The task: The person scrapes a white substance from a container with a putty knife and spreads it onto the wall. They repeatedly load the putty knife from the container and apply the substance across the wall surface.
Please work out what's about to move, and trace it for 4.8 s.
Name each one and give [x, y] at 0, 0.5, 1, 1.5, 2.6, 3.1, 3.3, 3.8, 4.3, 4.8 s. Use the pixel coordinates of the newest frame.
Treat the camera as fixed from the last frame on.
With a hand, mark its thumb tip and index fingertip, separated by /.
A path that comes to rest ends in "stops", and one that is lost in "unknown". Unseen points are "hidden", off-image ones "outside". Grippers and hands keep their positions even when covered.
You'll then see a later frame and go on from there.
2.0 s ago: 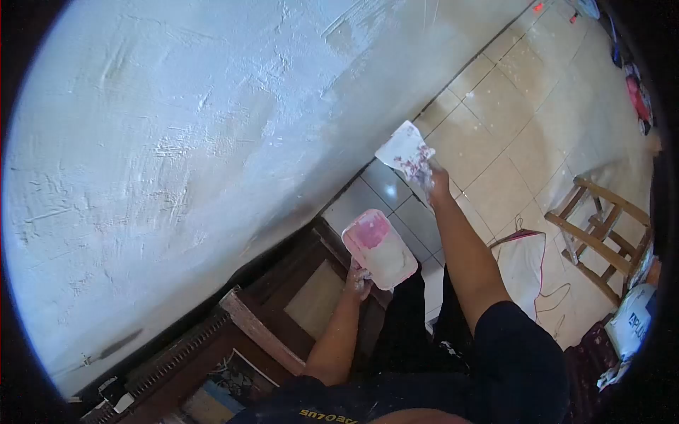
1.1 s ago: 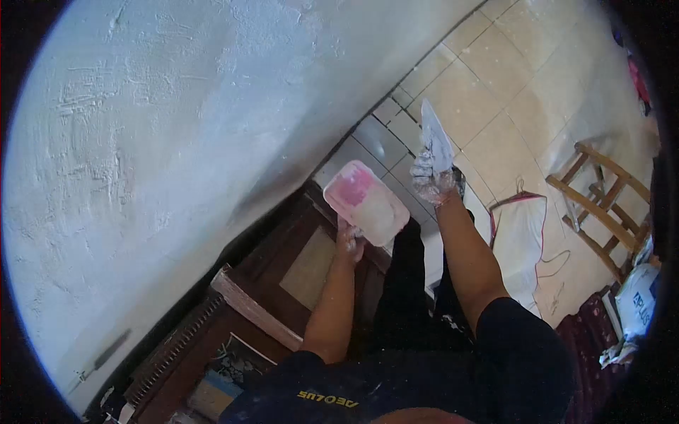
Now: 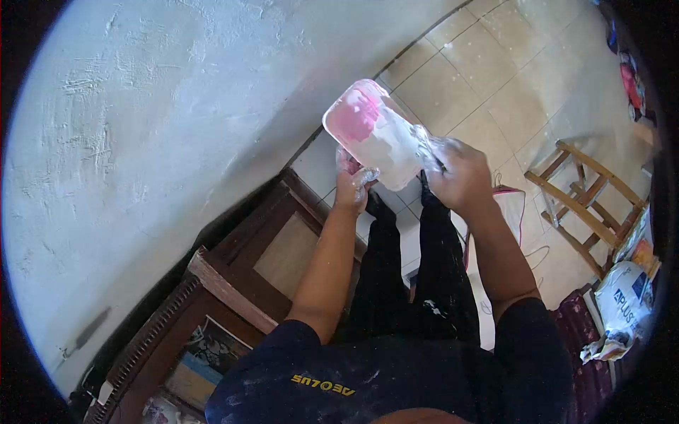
pink plastic container: [375, 134] [390, 136] [390, 142] [379, 150] [323, 166] [327, 153] [324, 149] [346, 138] [350, 148] [323, 161]
wide putty knife: [415, 140] [419, 133] [428, 155] [422, 182] [337, 176] [372, 165] [373, 160] [390, 169] [393, 189] [383, 184]
left hand: [374, 168]/[358, 138] [391, 173]/[373, 138] [392, 178]/[369, 145] [381, 184]/[356, 153] [323, 201]/[305, 170] [331, 188]/[314, 160] [327, 184]/[311, 154] [345, 177]/[329, 144] [347, 184]/[337, 155] [326, 195]/[319, 166]
right hand: [436, 159]/[435, 142] [438, 160]/[437, 148] [459, 186]/[459, 170] [450, 185]/[437, 180] [356, 195]/[351, 180] [383, 175]/[382, 163] [389, 182]/[390, 178] [422, 171]/[403, 172] [415, 190]/[419, 166] [406, 185]/[398, 169]

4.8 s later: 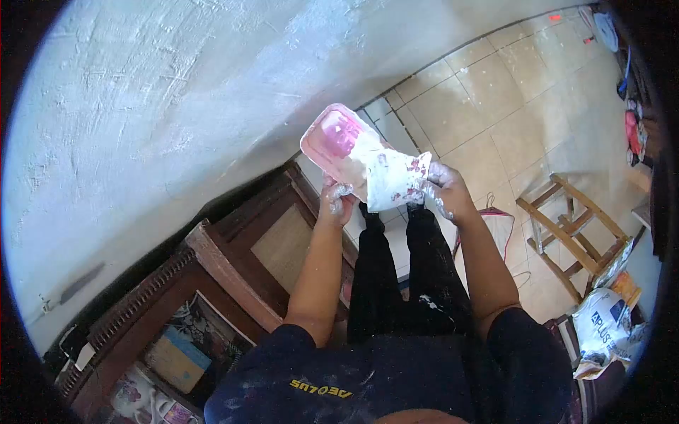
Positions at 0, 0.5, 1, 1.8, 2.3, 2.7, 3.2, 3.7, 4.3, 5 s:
pink plastic container: [349, 152] [326, 174] [317, 204] [322, 207] stops
wide putty knife: [400, 179] [351, 123] [348, 111] [352, 104] [343, 80] [347, 77] [336, 116] [336, 137] [326, 114] [318, 79]
left hand: [348, 181]/[343, 155] [317, 195]/[326, 178] [308, 223]/[316, 210] [311, 223]/[316, 210] [310, 224]/[318, 213] [314, 228]/[321, 214] [315, 225]/[322, 213] [313, 227]/[318, 215] [311, 226]/[314, 210] [310, 225]/[319, 216]
right hand: [420, 183]/[415, 169] [373, 128]/[368, 114] [357, 122]/[353, 109] [363, 115]/[361, 109] [352, 98]/[350, 91] [365, 105]/[352, 87] [354, 130]/[343, 122] [347, 150]/[345, 140] [353, 130]/[339, 120] [334, 100]/[329, 100]

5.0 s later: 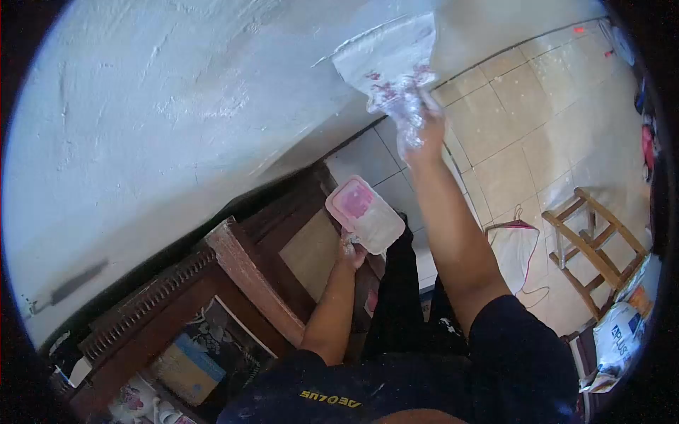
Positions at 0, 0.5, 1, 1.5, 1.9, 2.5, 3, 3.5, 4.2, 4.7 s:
pink plastic container: [365, 214] [375, 208] [381, 199] [479, 216] [486, 307] [450, 298] [493, 209] [498, 184] [630, 92] hidden
wide putty knife: [390, 65] [430, 72] [452, 177] [576, 255] [575, 350] [605, 69] [521, 50] [510, 45] [627, 201] hidden
left hand: [348, 230]/[356, 222] [362, 225]/[364, 211] [367, 219]/[366, 199] [462, 271]/[436, 211] [463, 360]/[441, 298] [425, 355]/[411, 293] [504, 263]/[461, 202] [505, 232]/[471, 172] [643, 138]/[605, 88] unknown
right hand: [408, 89]/[400, 89] [450, 92]/[442, 78] [473, 186]/[464, 179] [593, 272]/[596, 243] [594, 355]/[601, 327] [632, 110]/[602, 77] [542, 62]/[526, 60] [528, 59]/[518, 57] [642, 197]/[635, 191] unknown

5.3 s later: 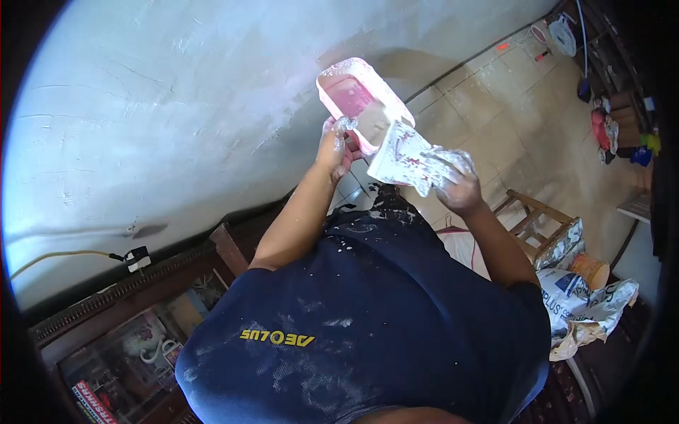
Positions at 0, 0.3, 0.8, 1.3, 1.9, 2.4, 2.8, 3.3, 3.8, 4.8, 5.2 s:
pink plastic container: [364, 106] [362, 109] [351, 134] [306, 165] [259, 232] [254, 233] [266, 241] [276, 238] [276, 240] [281, 237] [282, 232]
wide putty knife: [406, 159] [443, 144] [383, 147] [356, 181] [292, 242] [276, 252] [289, 205] [280, 166] [292, 170] [303, 168] [304, 166]
left hand: [347, 117]/[354, 117] [353, 131]/[340, 116] [347, 159]/[324, 136] [316, 187]/[293, 173] [265, 250]/[255, 239] [260, 251]/[250, 241] [264, 256]/[261, 245] [275, 253]/[270, 241] [274, 256]/[270, 243] [278, 253]/[276, 240] [278, 249]/[278, 236]
right hand: [436, 181]/[432, 171] [468, 161]/[464, 154] [398, 163]/[398, 153] [367, 184]/[363, 176] [306, 253]/[298, 251] [292, 254]/[285, 250] [290, 204]/[285, 190] [287, 164]/[281, 159] [299, 173]/[298, 171] [309, 174]/[309, 171] [310, 171]/[310, 168]

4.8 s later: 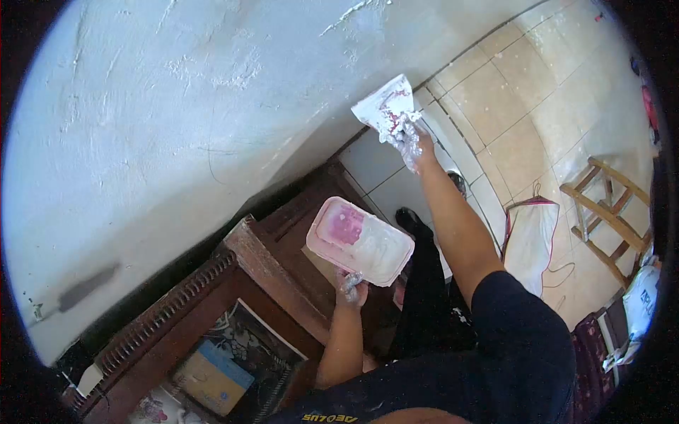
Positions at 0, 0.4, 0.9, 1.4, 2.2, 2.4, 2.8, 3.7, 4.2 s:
pink plastic container: [360, 242] [361, 232] [361, 228] [360, 229] [365, 234] stops
wide putty knife: [388, 109] [387, 108] [384, 94] [364, 77] [391, 122] [367, 63] [389, 124] [371, 96] [380, 70]
right hand: [404, 121]/[398, 116] [401, 115]/[397, 111] [398, 97]/[395, 92] [380, 79]/[375, 77] [404, 126]/[400, 124] [397, 83]/[389, 80] [404, 135]/[401, 129] [388, 101]/[381, 99] [404, 84]/[392, 80]

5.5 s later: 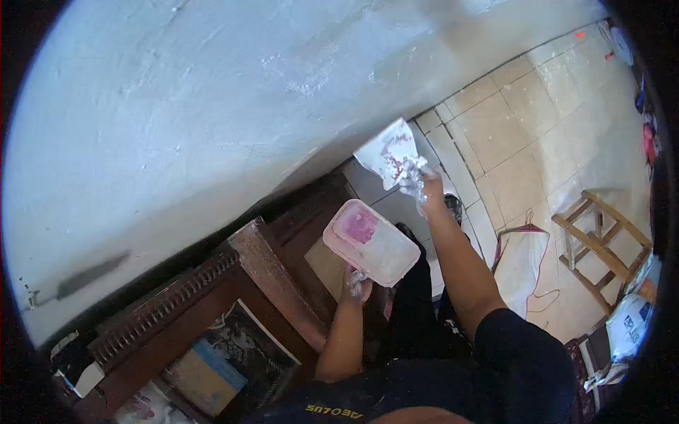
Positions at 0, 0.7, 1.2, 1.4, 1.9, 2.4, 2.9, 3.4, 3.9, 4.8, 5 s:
pink plastic container: [371, 243] [372, 241] [374, 254] [387, 263] [476, 337] [470, 403] [416, 417] outside outside outside [435, 416]
wide putty knife: [392, 155] [421, 113] [461, 199] [499, 228] [512, 400] outside outside outside outside outside outside
left hand: [364, 276]/[360, 245] [366, 274]/[361, 245] [365, 291]/[362, 253] [376, 308]/[374, 266] [448, 382]/[445, 325] outside/[440, 386] outside/[394, 400] outside/[408, 423] outside/[370, 416] outside/[389, 411] outside/[409, 398]
right hand: [410, 165]/[407, 163] [455, 129]/[439, 128] [487, 211]/[476, 204] [530, 238]/[518, 227] [536, 407]/[548, 385] outside outside outside outside outside outside

